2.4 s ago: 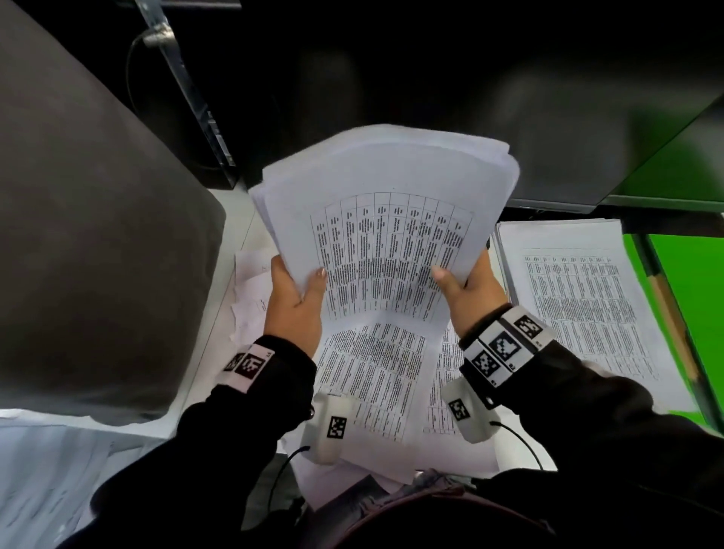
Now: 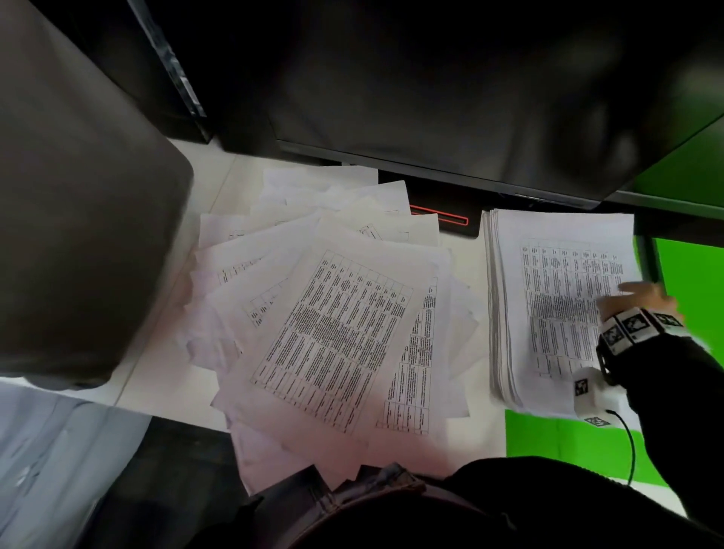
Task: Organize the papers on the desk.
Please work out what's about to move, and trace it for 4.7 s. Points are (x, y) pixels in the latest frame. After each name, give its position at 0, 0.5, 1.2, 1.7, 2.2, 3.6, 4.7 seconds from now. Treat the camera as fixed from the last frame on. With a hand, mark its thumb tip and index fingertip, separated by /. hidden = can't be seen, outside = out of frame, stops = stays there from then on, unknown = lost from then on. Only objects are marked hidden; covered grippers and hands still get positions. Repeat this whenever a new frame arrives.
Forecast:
bundle of printed sheets: (334, 337) (334, 337) (322, 349) (340, 356) (361, 347) (371, 346) (335, 322)

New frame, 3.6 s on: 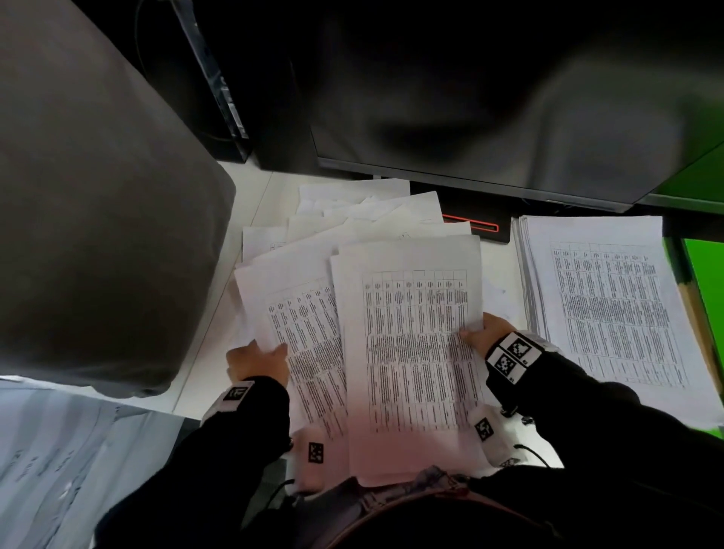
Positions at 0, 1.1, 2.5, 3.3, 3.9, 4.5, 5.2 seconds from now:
bundle of printed sheets: (413, 351) (380, 328) (394, 341) (419, 347) (422, 348) (431, 355) (394, 313)
left hand: (283, 341)/(269, 351) (324, 325)/(322, 312) (317, 343)/(321, 328) (272, 347)/(259, 341) (249, 323)/(245, 324) (352, 297)/(338, 299) (320, 289)/(329, 277)
right hand: (457, 332)/(467, 330) (432, 306)/(447, 291) (444, 303)/(444, 301) (470, 322)/(489, 311) (472, 332)/(489, 323) (473, 340)/(484, 316) (455, 284)/(464, 279)

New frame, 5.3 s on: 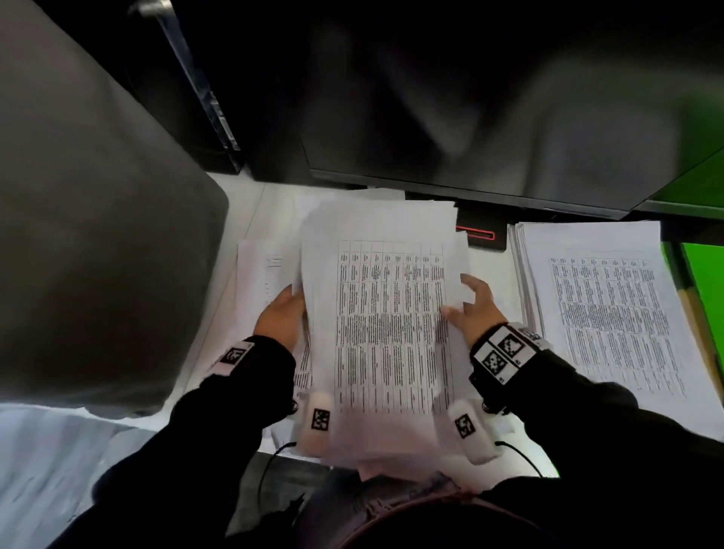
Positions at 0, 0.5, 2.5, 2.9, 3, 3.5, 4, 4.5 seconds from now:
bundle of printed sheets: (387, 328) (388, 230) hidden hidden hidden (601, 315) stops
bundle of printed sheets: hidden (368, 299) (368, 299) (368, 299) (368, 299) (368, 299) (379, 295) (349, 303)
left hand: (303, 291)/(307, 284) (270, 231)/(276, 218) unknown
right hand: (443, 304)/(462, 278) (466, 243)/(471, 216) unknown

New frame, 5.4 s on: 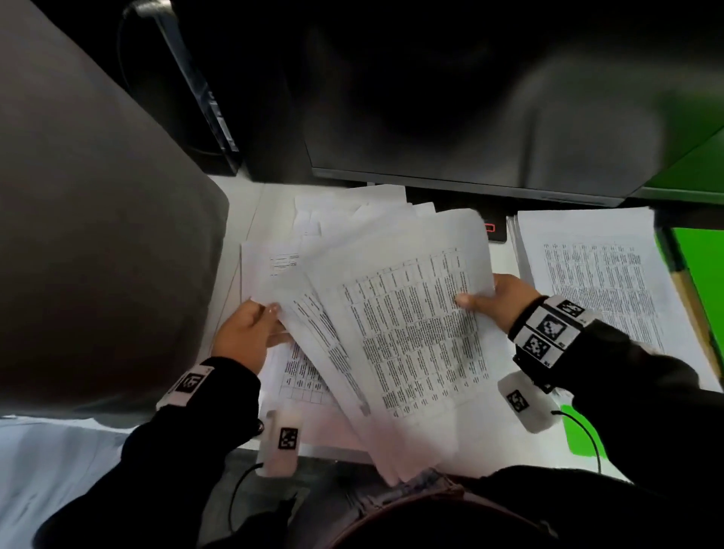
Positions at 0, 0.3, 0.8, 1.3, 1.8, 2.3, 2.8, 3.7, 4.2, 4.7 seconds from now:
bundle of printed sheets: (407, 337) (412, 338) (426, 344) (404, 316) (418, 344) (408, 328) (428, 335) (396, 324) (403, 312) (424, 342)
left hand: (277, 305)/(284, 312) (324, 291)/(333, 282) (357, 320)/(353, 313) (347, 348)/(362, 330) (318, 339)/(285, 327) (288, 337)/(278, 326) (316, 334)/(315, 313) (290, 312)/(294, 309) (279, 317)/(288, 312) (304, 339)/(285, 331)
right hand: (454, 295)/(461, 289) (452, 298)/(463, 294) (473, 328)/(479, 325) (458, 296)/(476, 281) (466, 333)/(482, 328) (470, 323)/(479, 322) (477, 319)/(489, 319) (453, 287)/(456, 284) (474, 273)/(482, 268) (479, 316)/(498, 320)

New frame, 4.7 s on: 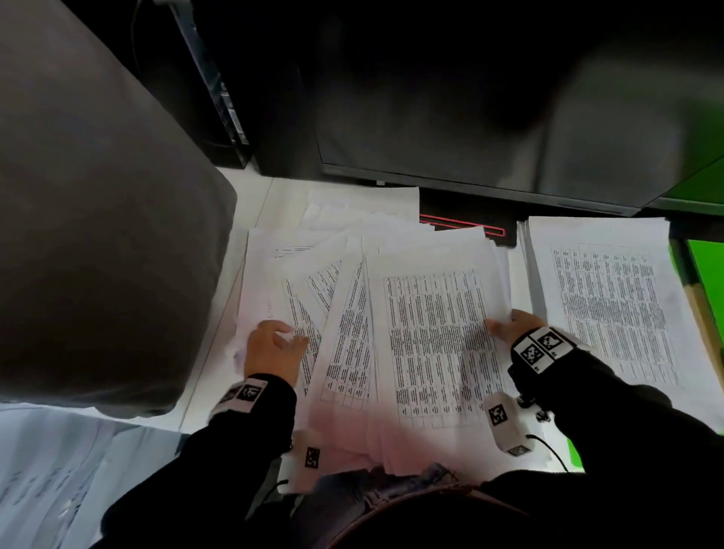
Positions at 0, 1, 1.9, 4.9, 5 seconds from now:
bundle of printed sheets: (428, 345) (397, 334) (395, 337) (611, 302) (611, 302)
left hand: (307, 337)/(288, 328) (340, 340)/(336, 316) (338, 339)/(321, 315) unknown
right hand: (485, 321)/(504, 326) (455, 314)/(456, 325) (455, 314)/(474, 301) unknown

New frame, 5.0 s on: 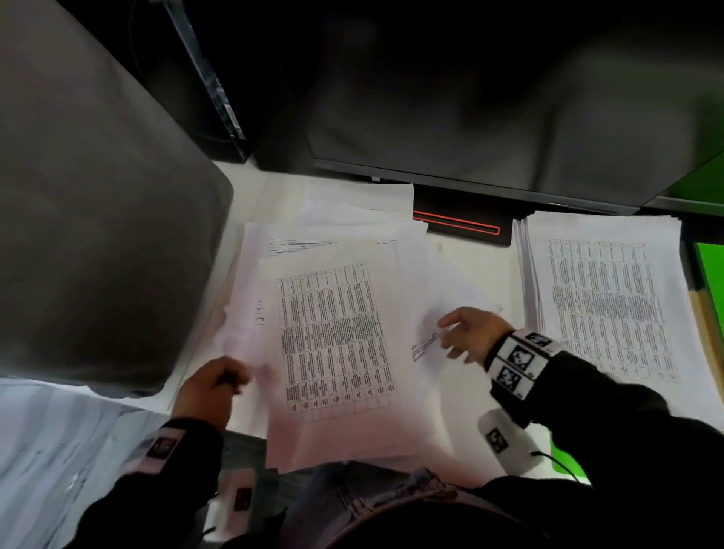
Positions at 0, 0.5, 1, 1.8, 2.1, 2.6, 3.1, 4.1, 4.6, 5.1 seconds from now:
bundle of printed sheets: (335, 337) (341, 346) (380, 331) (427, 335) (428, 334) (430, 334) (409, 330) (425, 336) (420, 337) (409, 333)

